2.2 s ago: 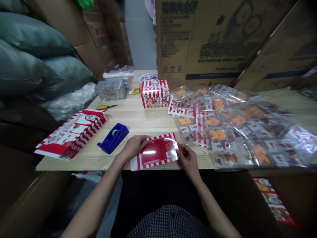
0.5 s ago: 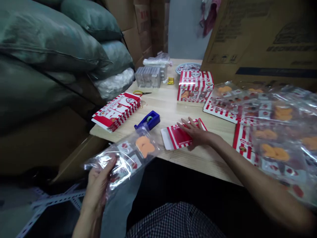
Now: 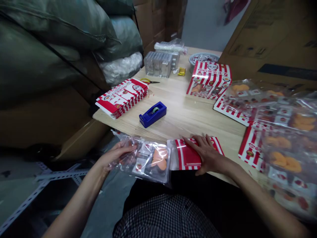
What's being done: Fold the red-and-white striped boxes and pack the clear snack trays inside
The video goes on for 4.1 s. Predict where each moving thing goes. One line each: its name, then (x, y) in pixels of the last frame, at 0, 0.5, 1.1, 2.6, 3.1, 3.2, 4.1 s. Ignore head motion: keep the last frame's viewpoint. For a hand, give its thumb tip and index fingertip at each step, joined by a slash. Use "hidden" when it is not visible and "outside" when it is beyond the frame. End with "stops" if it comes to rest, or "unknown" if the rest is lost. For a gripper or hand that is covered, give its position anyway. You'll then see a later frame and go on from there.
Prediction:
red-and-white striped box: (196, 153) (198, 157) (197, 156) (199, 156) (197, 157) (196, 155) (209, 145)
clear snack tray: (145, 159) (151, 149) (153, 148) (160, 152) (160, 152) (163, 150) (188, 124)
left hand: (139, 147)/(139, 143) (149, 139)/(146, 136) (148, 137)/(146, 133) (159, 142)/(155, 137) (154, 147)/(152, 137) (161, 146)/(158, 136) (204, 153)/(209, 128)
right hand: (196, 173)/(184, 138) (195, 176)/(184, 142) (192, 176)/(184, 143) (191, 173)/(185, 142) (189, 172)/(184, 143) (186, 171)/(184, 140) (191, 155)/(230, 132)

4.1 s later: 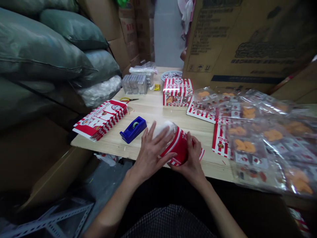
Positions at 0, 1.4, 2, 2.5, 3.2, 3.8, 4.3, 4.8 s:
red-and-white striped box: (178, 147) (185, 179) (175, 193) (175, 195) (173, 208) (176, 209) (175, 209) (175, 207)
clear snack tray: (164, 132) hidden (176, 170) (175, 176) hidden hidden hidden hidden
left hand: (175, 155)/(174, 133) (167, 185)/(171, 173) (161, 168)/(167, 170) (170, 172)/(169, 169) (167, 173)/(169, 165) (167, 179)/(174, 174) (167, 174)/(174, 173) (171, 173)/(176, 170)
right hand: (170, 159)/(191, 132) (201, 191)/(202, 177) (193, 171)/(189, 172) (182, 173)/(182, 171) (184, 175)/(184, 168) (190, 179)/(186, 176) (187, 179)/(180, 175) (183, 176)/(179, 171)

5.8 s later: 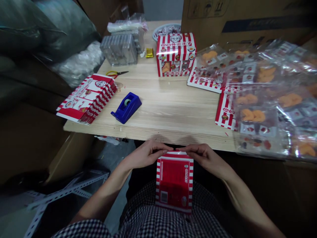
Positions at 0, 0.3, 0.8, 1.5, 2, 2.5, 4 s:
red-and-white striped box: (174, 181) (175, 183) (174, 182) (177, 178) (176, 178) (175, 176) (196, 192)
left hand: (169, 155)/(176, 151) (167, 160)/(174, 152) (167, 155)/(169, 143) (117, 110)/(115, 112) (111, 112)/(113, 115) (113, 125)/(114, 126) (177, 194)/(187, 180)
right hand: (185, 153)/(177, 150) (189, 164)/(179, 151) (182, 156)/(177, 150) (185, 158)/(181, 154) (185, 159)/(180, 155) (185, 159)/(181, 154) (229, 211)/(221, 162)

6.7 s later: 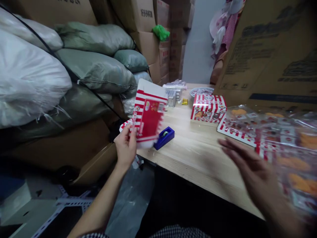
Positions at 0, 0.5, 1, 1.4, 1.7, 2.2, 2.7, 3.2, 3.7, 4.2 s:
red-and-white striped box: (149, 114) (217, 191) (215, 191) (205, 201) (208, 210) (207, 216) (208, 215) (207, 217) (207, 214) (205, 204)
left hand: (137, 130)/(137, 125) (208, 193)/(199, 173) (206, 185)/(206, 184) (193, 177)/(192, 169) (195, 183)/(187, 167) (190, 179)/(190, 172) (191, 175)/(192, 180) (192, 175)/(188, 160) (190, 172)/(191, 163) (192, 170)/(190, 167)
right hand: (227, 151)/(225, 140) (224, 180)/(222, 172) (225, 184)/(220, 177) (216, 194)/(211, 186) (218, 200)/(211, 184) (224, 196)/(227, 176) (221, 186)/(217, 182) (217, 182)/(217, 173) (224, 187)/(220, 182) (222, 179)/(221, 176)

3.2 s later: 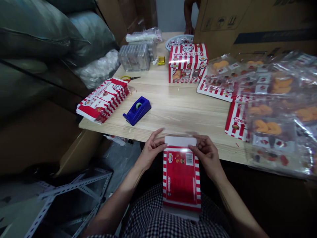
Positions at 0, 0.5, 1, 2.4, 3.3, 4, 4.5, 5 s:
red-and-white striped box: (181, 177) (181, 175) (180, 168) (180, 183) (182, 182) stops
left hand: (167, 146)/(165, 130) (165, 143)/(167, 133) (166, 141)/(165, 138) (171, 155)/(169, 153) (176, 151)/(174, 148) (177, 151)/(179, 151) stops
right hand: (191, 146)/(193, 137) (198, 149)/(194, 145) (196, 143)/(196, 140) (191, 155)/(189, 155) (192, 153)/(186, 147) (192, 152)/(186, 150) (197, 155)/(190, 152) (195, 156)/(187, 151)

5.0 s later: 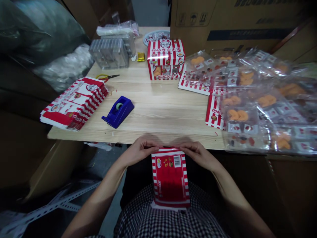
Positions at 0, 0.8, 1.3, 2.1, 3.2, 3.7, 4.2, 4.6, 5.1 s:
red-and-white striped box: (170, 178) (170, 176) (163, 188) (166, 183) (165, 172) (166, 173) (165, 165) (158, 156) (158, 161)
left hand: (161, 150)/(165, 149) (154, 161)/(158, 146) (160, 168)/(167, 166) (159, 153)/(169, 156) (108, 121)/(99, 113) (109, 115)/(109, 117) (103, 123)/(102, 127) (130, 158)/(134, 151) (153, 160)/(141, 142)
right hand: (180, 150)/(172, 146) (187, 160)/(182, 154) (180, 179)/(175, 179) (181, 168)/(176, 167) (177, 149)/(175, 144) (178, 156)/(176, 150) (179, 150)/(179, 142) (172, 168)/(164, 164) (169, 175)/(161, 175)

